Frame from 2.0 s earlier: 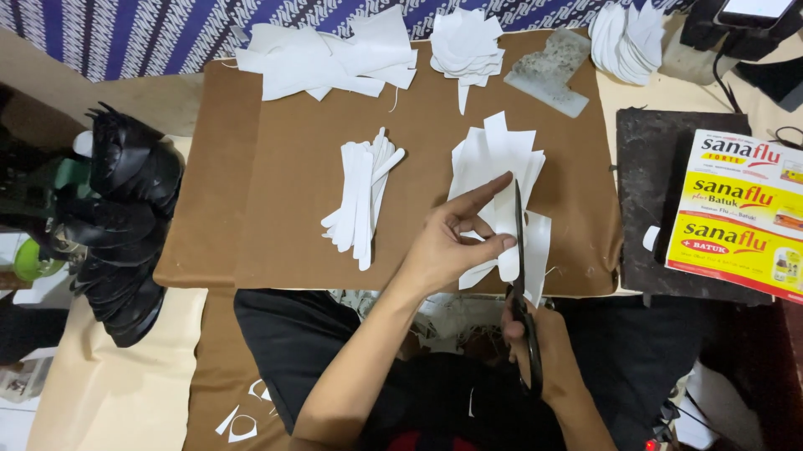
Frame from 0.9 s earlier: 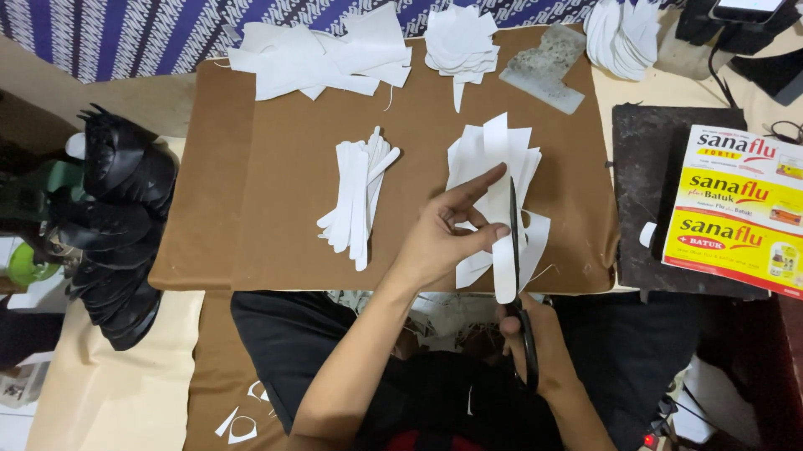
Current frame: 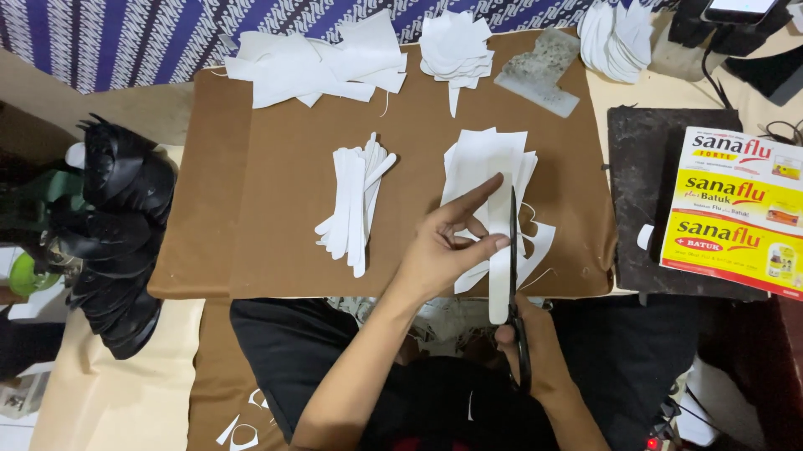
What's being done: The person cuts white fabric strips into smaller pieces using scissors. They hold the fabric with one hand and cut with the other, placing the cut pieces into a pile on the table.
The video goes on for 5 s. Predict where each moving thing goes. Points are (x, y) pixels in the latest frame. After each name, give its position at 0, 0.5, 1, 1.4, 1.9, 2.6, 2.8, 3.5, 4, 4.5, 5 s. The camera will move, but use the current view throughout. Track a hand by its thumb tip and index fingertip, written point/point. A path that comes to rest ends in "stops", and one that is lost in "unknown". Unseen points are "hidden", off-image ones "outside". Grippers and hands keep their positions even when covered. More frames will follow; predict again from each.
black scissors: (513, 294) (511, 290) (515, 279) (512, 261) (509, 240) (509, 229) (507, 232) (508, 239) (507, 237) (515, 242) (526, 216)
narrow white fabric strip with rounded ends: (499, 251) (498, 249) (502, 256) (499, 236) (491, 237) (483, 223) (479, 222) (463, 196) (462, 194) (458, 193) (470, 203)
angular white fabric piece: (536, 254) (541, 253) (544, 255) (540, 242) (536, 222) (535, 215) (536, 217) (548, 228) (555, 239) (546, 234) (552, 269)
left hand: (505, 241)/(497, 180) (504, 239)/(493, 246) (506, 247)/(485, 262) (505, 231)/(499, 176) (496, 217)/(474, 181) (496, 183)/(494, 191) (497, 177)/(497, 187) (487, 175)/(486, 180) (489, 192)/(490, 190) (479, 201)/(476, 201) (463, 172)/(480, 160)
right hand: (504, 334)/(496, 326) (498, 327)/(490, 322) (508, 314)/(495, 310) (502, 285)/(504, 303) (500, 271)/(494, 280) (503, 269)/(488, 274) (502, 263)/(497, 282) (505, 268)/(503, 288) (516, 265)/(491, 281) (515, 269)/(533, 291) (481, 251)/(506, 246)

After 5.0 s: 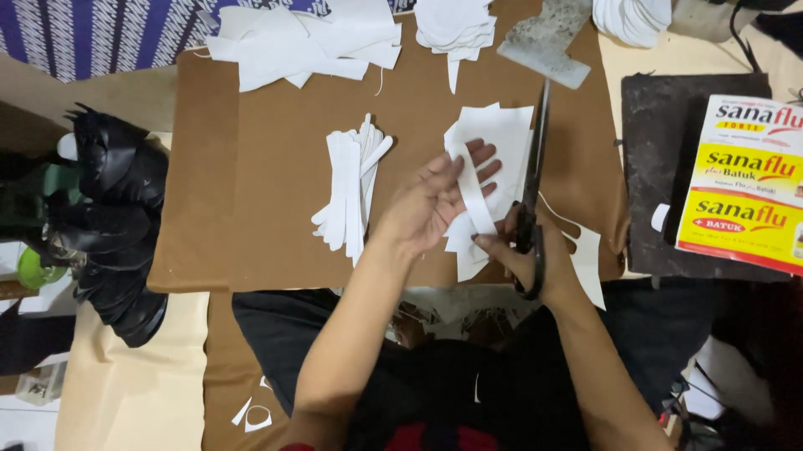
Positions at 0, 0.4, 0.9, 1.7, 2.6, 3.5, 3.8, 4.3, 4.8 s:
black scissors: (531, 203) (517, 230) (495, 246) (612, 237) (592, 235) (500, 278) (497, 270) (569, 241) (545, 240)
narrow white fabric strip with rounded ends: (470, 190) (445, 202) (398, 197) (350, 197) hidden hidden hidden hidden hidden
angular white fabric piece: (580, 254) (580, 254) (580, 254) (528, 255) (495, 252) (465, 223) (466, 224) (474, 237) (469, 221)
left hand: (463, 159)/(481, 144) (448, 192)/(449, 184) (395, 185)/(391, 182) (344, 164)/(336, 175) (523, 268)/(512, 222) (474, 231)/(467, 188) (476, 228)/(468, 185) (440, 266)/(467, 257) (443, 155)/(426, 132)
right hand: (483, 241)/(510, 234) (474, 263)/(489, 261) (457, 284)/(476, 284) (562, 278)/(615, 266) (520, 247)/(551, 248) (493, 322)/(487, 318) (485, 308)/(488, 326) (496, 283)/(531, 257) (492, 270)/(521, 273)

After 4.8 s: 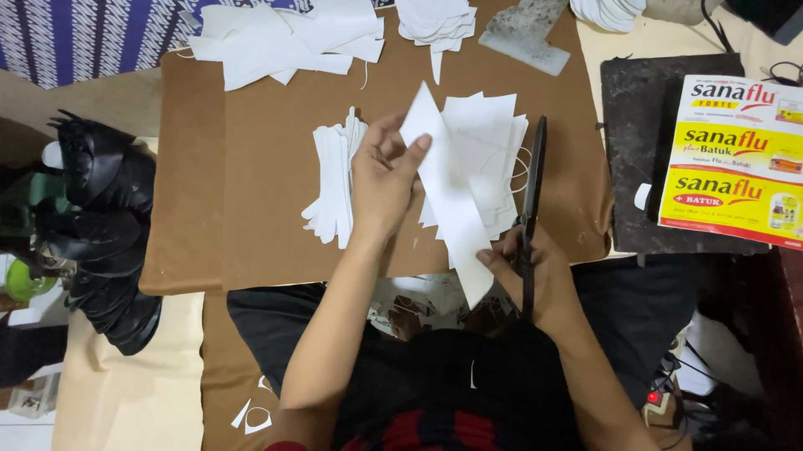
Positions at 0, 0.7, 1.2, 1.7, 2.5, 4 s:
black scissors: (529, 219) (504, 249) (482, 273) (490, 264) stops
angular white fabric piece: (449, 194) (451, 169) (454, 169) (461, 175) (464, 179) (468, 192)
left hand: (425, 139)/(408, 118) (445, 179)/(439, 135) (456, 198)/(449, 126) (469, 209)/(458, 139) (474, 213)/(465, 144) (477, 217)/(469, 155)
right hand: (479, 252)/(507, 254) (493, 288)/(488, 263) (480, 319)/(462, 292) (501, 320)/(469, 289) (498, 322)/(470, 285) (492, 307)/(490, 317)

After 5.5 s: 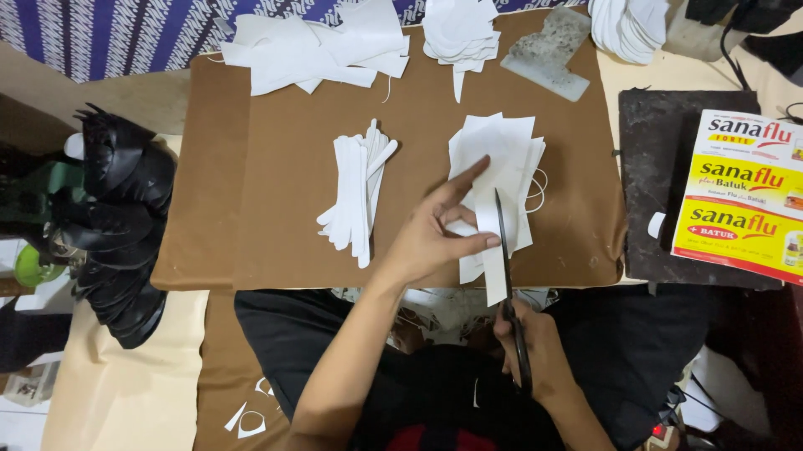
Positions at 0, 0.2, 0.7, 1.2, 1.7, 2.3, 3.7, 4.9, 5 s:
black scissors: (508, 291) (508, 289) (510, 276) (507, 280) (510, 271) (512, 266) (517, 255) stops
angular white fabric piece: (491, 219) (492, 205) (496, 216) (492, 217) (495, 223) (498, 234) (497, 221) (488, 200) (493, 187)
left hand: (497, 242)/(487, 167) (492, 220)/(490, 178) (499, 225)/(490, 163) (491, 212)/(487, 159) (498, 222)/(492, 161) (496, 227)/(498, 190) (501, 200)/(499, 207) (457, 181)/(473, 170) (504, 202)/(504, 190)
right hand: (496, 320)/(501, 334) (495, 312)/(498, 332) (491, 304)/(499, 320) (501, 317)/(494, 321) (503, 307)/(488, 303) (514, 314)/(480, 292) (526, 297)/(497, 304) (533, 296)/(506, 313) (525, 295)/(492, 317)

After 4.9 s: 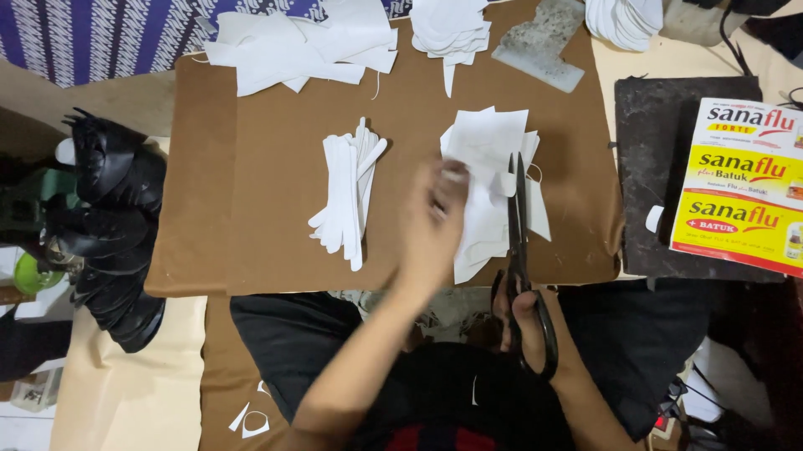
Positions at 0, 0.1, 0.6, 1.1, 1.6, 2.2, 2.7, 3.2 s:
black scissors: (518, 256) (515, 255) (508, 259) (506, 266) stops
angular white fabric piece: (481, 200) (485, 187) (475, 182) (476, 191) (471, 185) (476, 185) (474, 187) (484, 194)
thin white fabric offcut: (538, 210) (535, 212) (565, 172) stops
left hand: (448, 182)/(464, 170) (497, 203)/(497, 189) (498, 205)/(490, 187) (490, 209)/(480, 178) (483, 211)/(479, 171) (488, 219)/(482, 167) stops
right hand: (528, 300)/(502, 315) (519, 299)/(487, 319) (507, 309)/(491, 314) (513, 316)/(493, 319) (505, 317)/(505, 332) (505, 321)/(495, 324) (497, 311)/(498, 325) (508, 317)/(491, 316)

